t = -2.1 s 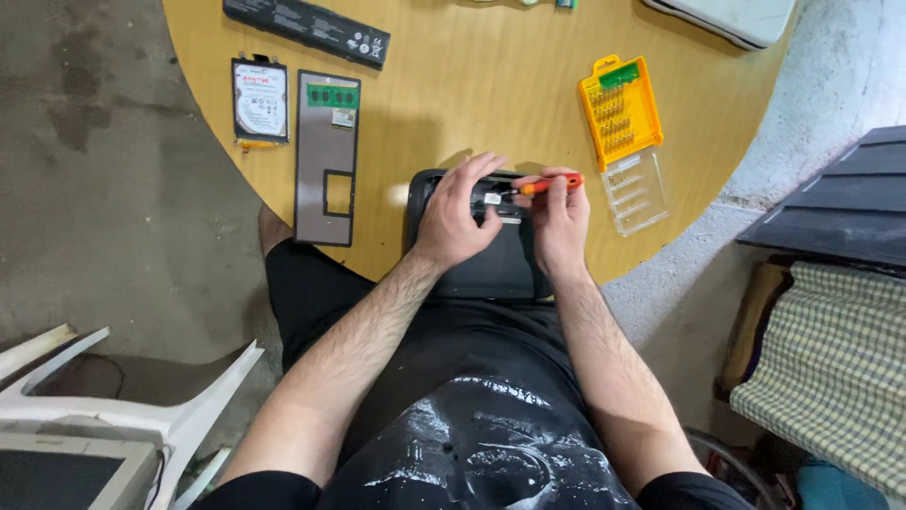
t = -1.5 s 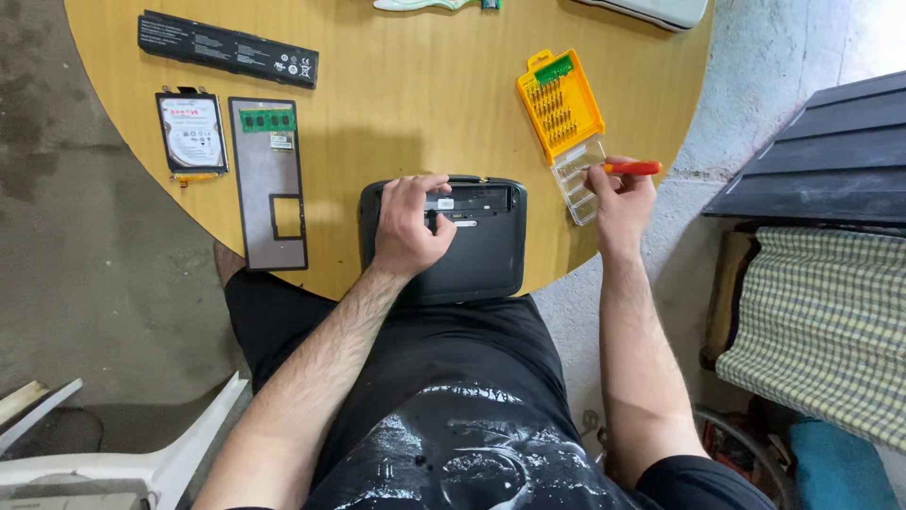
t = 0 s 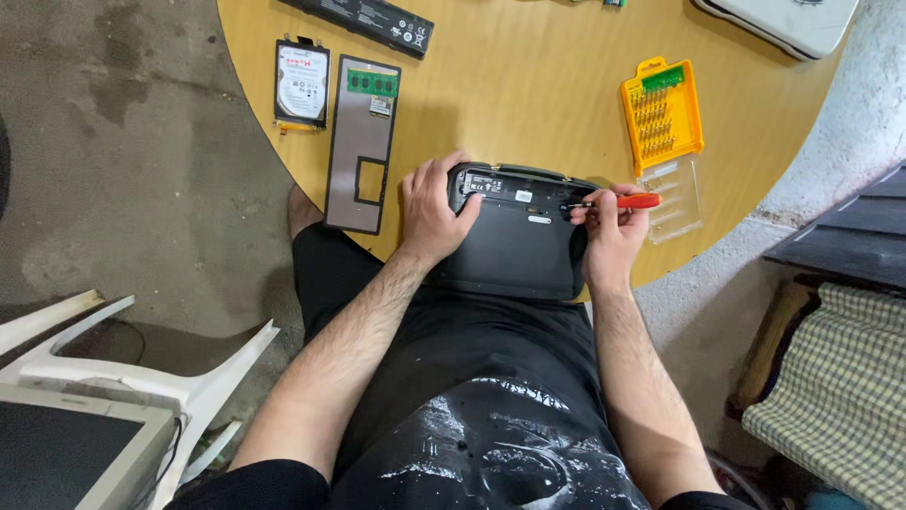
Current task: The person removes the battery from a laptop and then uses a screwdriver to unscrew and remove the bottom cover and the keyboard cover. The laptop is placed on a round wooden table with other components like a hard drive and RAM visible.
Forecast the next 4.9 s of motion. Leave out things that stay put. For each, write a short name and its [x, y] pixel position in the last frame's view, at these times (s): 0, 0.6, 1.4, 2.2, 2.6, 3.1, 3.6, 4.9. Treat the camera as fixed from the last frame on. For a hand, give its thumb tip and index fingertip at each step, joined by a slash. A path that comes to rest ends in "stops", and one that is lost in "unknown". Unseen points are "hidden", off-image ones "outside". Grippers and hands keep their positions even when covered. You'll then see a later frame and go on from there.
red and orange screwdriver: [620, 203] [633, 233] [637, 240] [607, 308] [605, 311] [598, 314] [593, 314] [604, 302]
left hand: [476, 201]/[463, 154] [476, 200]/[468, 158] [485, 206]/[480, 199] [482, 215]/[485, 198] [480, 214]/[482, 201] [523, 278]/[547, 225] stops
right hand: [610, 191]/[616, 185] [622, 223]/[632, 216] [625, 232]/[636, 225] [595, 300]/[610, 300] [590, 302]/[604, 304] [585, 305]/[596, 307] [581, 316]/[593, 303] [605, 309]/[614, 287]

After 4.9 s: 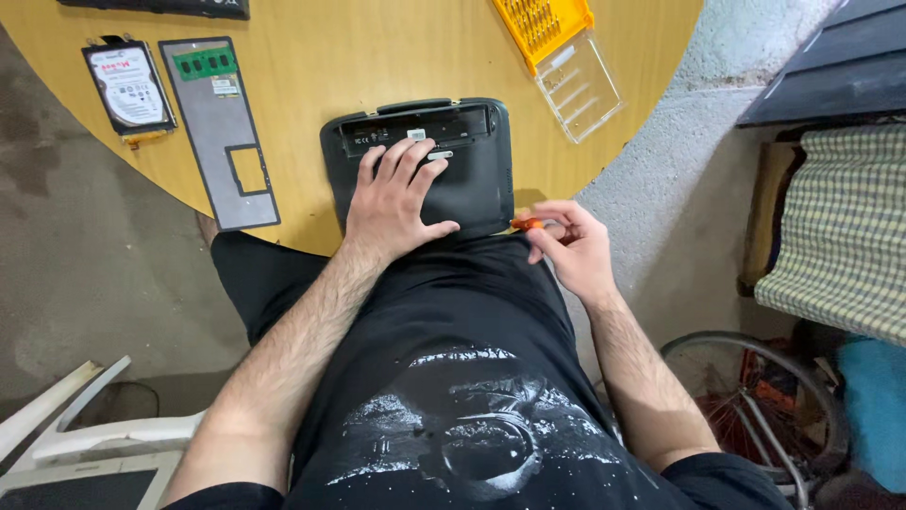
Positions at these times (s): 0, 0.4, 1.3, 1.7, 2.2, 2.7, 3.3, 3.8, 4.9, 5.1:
red and orange screwdriver: [527, 224] [530, 220] [534, 229] [532, 221] [529, 224] [534, 225] [546, 216] [540, 221] [633, 99] [634, 94]
left hand: [451, 228]/[443, 163] [450, 226]/[440, 162] [449, 228]/[441, 162] [497, 234]/[515, 195] [508, 235]/[516, 205] [509, 235]/[516, 207] [509, 234]/[516, 206] [509, 235]/[515, 208] [512, 233]/[525, 165] [508, 227]/[525, 172]
right hand: [531, 231]/[532, 205] [543, 217]/[536, 207] [535, 228]/[540, 212] [547, 218]/[545, 210] [536, 227]/[533, 214] [540, 230]/[543, 199] [559, 219]/[555, 192] [552, 223]/[548, 199] [681, 84]/[670, 80] [684, 76]/[669, 80]

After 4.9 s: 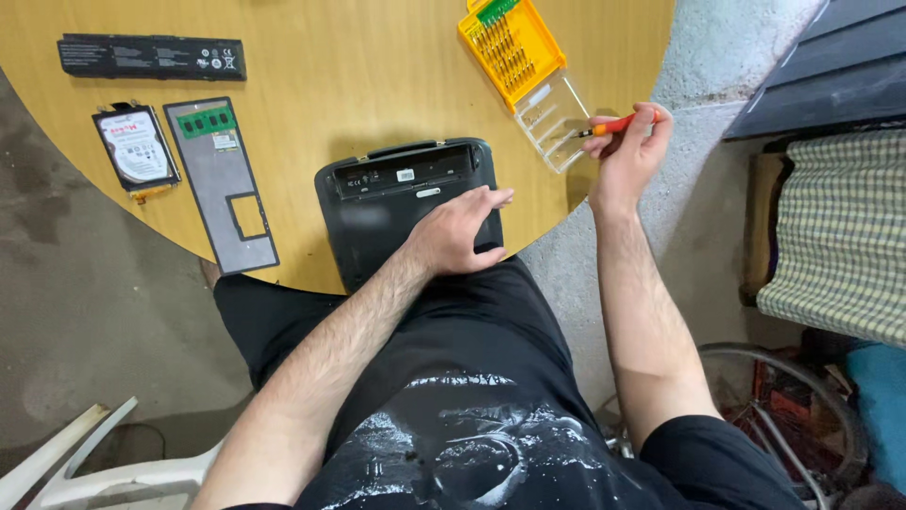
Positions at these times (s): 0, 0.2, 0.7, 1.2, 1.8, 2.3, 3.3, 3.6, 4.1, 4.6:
black laptop: [411, 214] [412, 214] [412, 212] [412, 212] [411, 211] [411, 210] [417, 205] [412, 189] [412, 182] [396, 171]
red and orange screwdriver: [610, 126] [611, 120] [624, 139] [617, 143] [616, 136] [622, 146] [539, 209] [542, 172] [520, 204] [519, 243]
left hand: [503, 258]/[512, 193] [500, 252]/[511, 199] [498, 249]/[511, 203] [495, 245]/[510, 203] [492, 244]/[511, 203] [490, 216]/[504, 172] [338, 271]/[374, 199] [369, 283]/[377, 213] [405, 288]/[394, 232] [454, 265]/[448, 215]
right hand: [653, 110]/[644, 107] [656, 103]/[643, 106] [597, 137]/[606, 129] [599, 139]/[603, 138] [596, 136]/[602, 135] [606, 144]/[607, 145] [537, 209]/[529, 213] [536, 174]/[529, 177] [507, 212]/[503, 207] [505, 248]/[526, 228]

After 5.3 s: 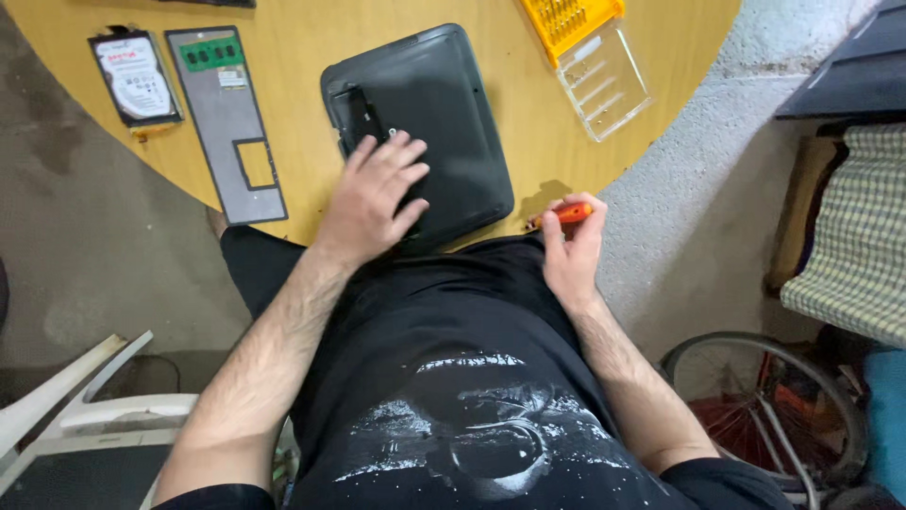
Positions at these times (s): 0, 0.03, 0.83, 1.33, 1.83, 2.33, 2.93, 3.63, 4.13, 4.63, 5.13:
red and orange screwdriver: [561, 217] [559, 215] [561, 218] [530, 229] [525, 224] [517, 216] [521, 210] stops
left hand: [431, 202]/[429, 165] [419, 197]/[418, 162] [435, 225]/[405, 210] [466, 219]/[448, 214] [494, 217]/[506, 163] [493, 220]/[508, 164] [511, 223]/[536, 175] [521, 212]/[523, 201] [521, 205]/[514, 198] stops
right hand: [547, 213]/[563, 200] [548, 212]/[562, 201] [564, 206]/[564, 204] [523, 230]/[532, 222] [516, 227]/[526, 219] [505, 219]/[521, 204] [527, 213]/[531, 188] [531, 213]/[517, 205] [523, 217]/[524, 203] [520, 225]/[521, 210] [523, 218]/[528, 206]

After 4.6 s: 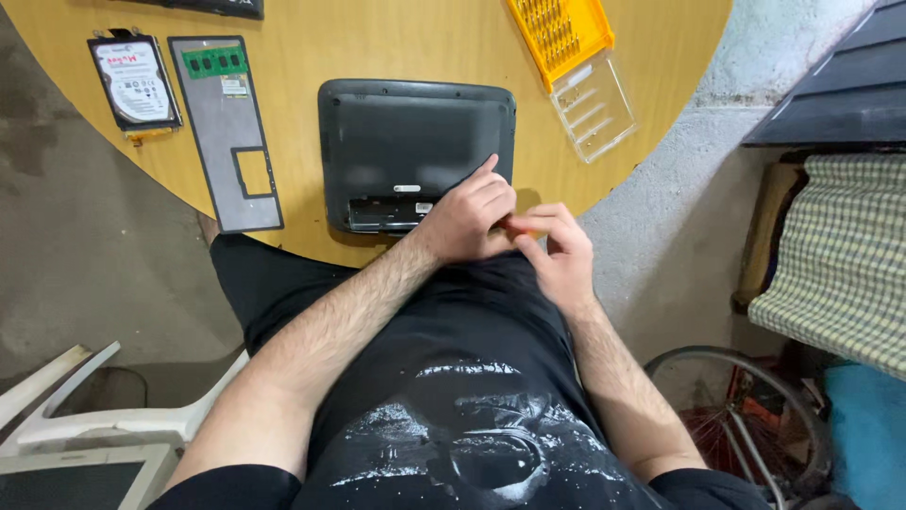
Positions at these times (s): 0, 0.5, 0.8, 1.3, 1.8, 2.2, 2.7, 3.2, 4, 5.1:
left hand: [518, 223]/[508, 212] [520, 223]/[508, 215] [518, 230]/[513, 216] [520, 234]/[516, 215] [518, 228]/[514, 218] [514, 227]/[510, 216] [514, 231]/[501, 224] [519, 229]/[506, 221] [505, 227]/[517, 202] [499, 231]/[515, 182]
right hand: [516, 238]/[516, 224] [518, 231]/[523, 220] [519, 234]/[524, 219] [515, 239]/[512, 223] [519, 239]/[524, 222] [523, 235]/[520, 230] [521, 234]/[511, 225] [514, 239]/[508, 221] [512, 231]/[516, 226] [496, 238]/[505, 232]

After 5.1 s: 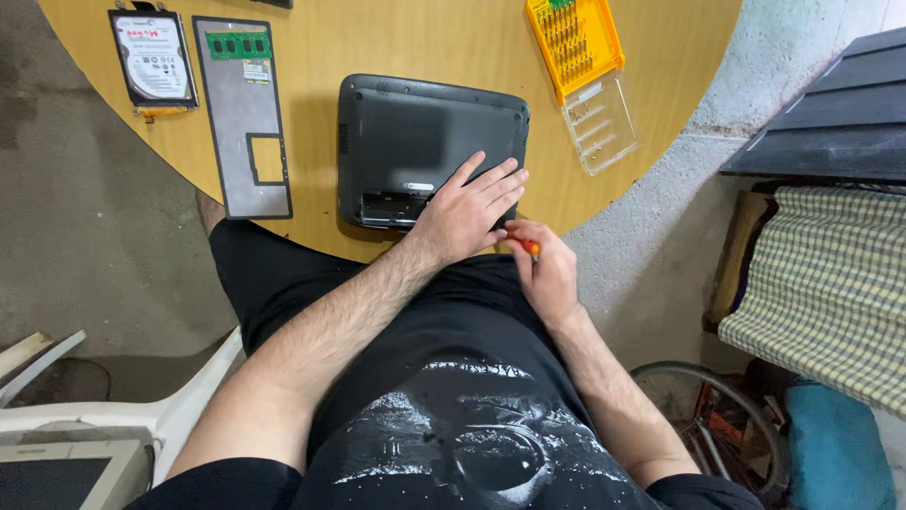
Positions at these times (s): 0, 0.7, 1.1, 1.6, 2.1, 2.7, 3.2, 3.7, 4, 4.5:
black laptop: [432, 154] [432, 154] [432, 154] [434, 154] [438, 162] [450, 162] [442, 167] [443, 165] [439, 165] [433, 164]
red and orange screwdriver: [525, 244] [524, 233] [532, 225] [576, 212] [540, 199] [549, 198] [554, 193] [547, 192] [543, 191] [495, 210]
left hand: [504, 234]/[524, 187] [505, 236]/[524, 186] [504, 235]/[523, 185] [511, 238]/[522, 180] [355, 175]/[344, 148] [382, 181]/[370, 153] [360, 192]/[354, 161] [375, 191]/[351, 160] [370, 186]/[345, 157] [408, 201]/[386, 172]
right hand: [506, 239]/[515, 234] [518, 236]/[523, 223] [542, 230]/[532, 205] [599, 206]/[578, 195] [506, 205]/[520, 188] [520, 198]/[527, 181] [524, 196]/[540, 169] [515, 194]/[533, 174] [513, 192]/[532, 173] [482, 209]/[481, 188]

